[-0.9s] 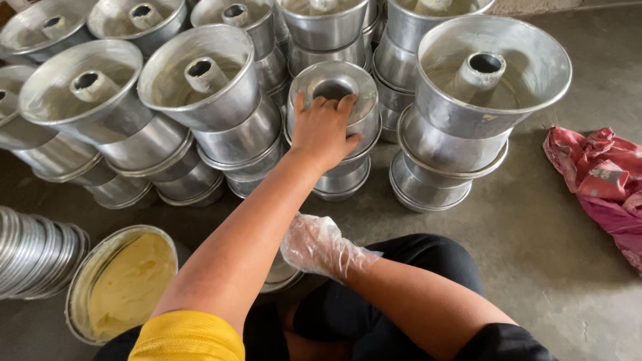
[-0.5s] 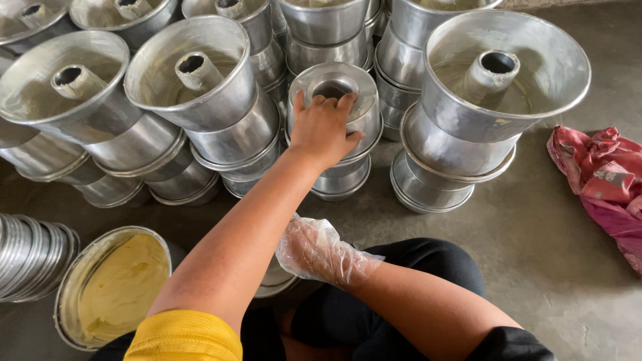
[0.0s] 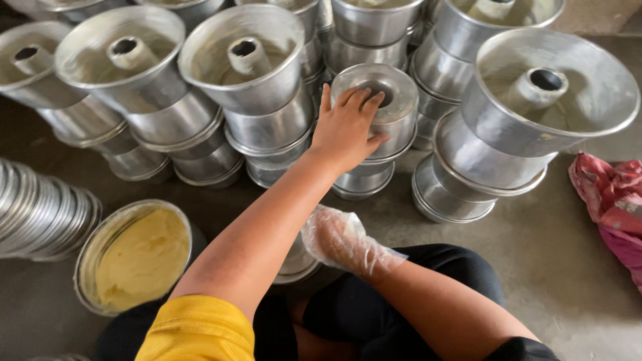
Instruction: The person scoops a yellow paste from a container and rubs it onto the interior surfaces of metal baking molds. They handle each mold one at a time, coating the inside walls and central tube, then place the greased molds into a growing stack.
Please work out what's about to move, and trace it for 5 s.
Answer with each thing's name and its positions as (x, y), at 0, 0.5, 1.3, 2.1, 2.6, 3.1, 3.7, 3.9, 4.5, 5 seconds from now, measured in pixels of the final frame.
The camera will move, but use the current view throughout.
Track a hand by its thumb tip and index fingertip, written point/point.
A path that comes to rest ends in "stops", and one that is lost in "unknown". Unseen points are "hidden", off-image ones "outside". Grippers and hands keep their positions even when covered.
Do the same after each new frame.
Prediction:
metal tube cake mold: hidden outside outside (278, 237) (287, 233) (189, 203) outside outside (111, 204) (219, 226)
left hand: (385, 136)/(381, 94) (67, 261)/(66, 257) outside (260, 231)/(246, 220) (252, 231)/(252, 225) (209, 232)/(206, 203) (9, 272)/(29, 262) (21, 269)/(42, 257) (86, 253)/(105, 217) (173, 248)/(215, 216)
right hand: (316, 230)/(311, 222) (279, 227)/(267, 219) (150, 242)/(143, 238) (313, 205)/(297, 198) (311, 213)/(288, 197) (258, 199)/(250, 179) (154, 233)/(152, 237) (190, 248)/(191, 249) (215, 203)/(200, 202) (248, 286)/(231, 262)

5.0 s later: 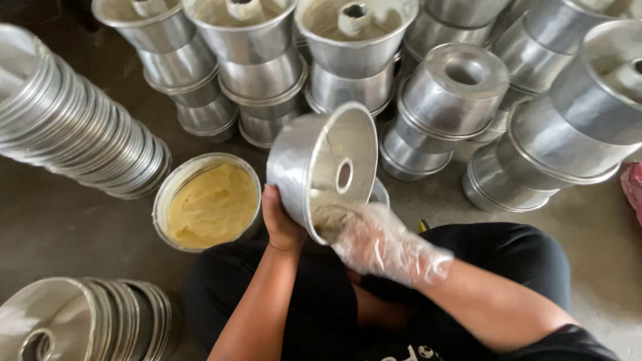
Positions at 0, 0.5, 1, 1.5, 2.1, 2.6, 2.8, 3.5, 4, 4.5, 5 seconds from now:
metal tube cake mold: (324, 172) (327, 180) (318, 176) (319, 177) (328, 183) (360, 220) (346, 199) (334, 197) (348, 190) (355, 195) (351, 199)
left hand: (270, 191)/(301, 170) (278, 176)/(304, 168) (276, 173)/(300, 170) (260, 173)/(291, 162) (274, 178)/(303, 171) (314, 175)/(343, 185) (301, 173)/(330, 177) (305, 173)/(328, 177) (318, 178)/(337, 180) (337, 190)/(347, 184) (294, 176)/(330, 173)
right hand: (335, 234)/(319, 211) (359, 180)/(346, 171) (325, 226)/(306, 206) (338, 217)/(323, 205) (340, 194)/(330, 181) (345, 229)/(332, 221) (330, 220)/(320, 211) (322, 203)/(310, 201) (334, 188)/(321, 189) (368, 162)/(350, 166) (369, 215)/(360, 205)

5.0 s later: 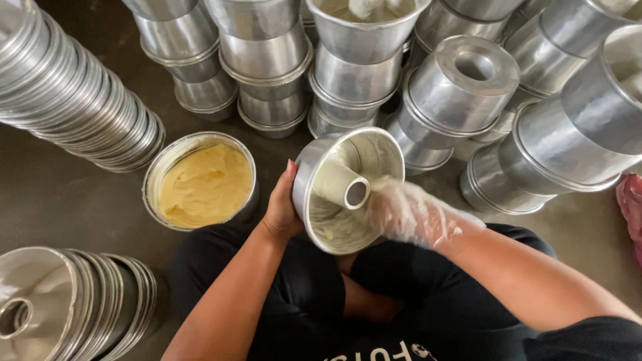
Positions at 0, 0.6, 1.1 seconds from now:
left hand: (290, 160)/(328, 160) (295, 162)/(324, 158) (328, 196)/(340, 185)
right hand: (364, 206)/(356, 195) (343, 215)/(332, 204) (364, 163)/(353, 148)

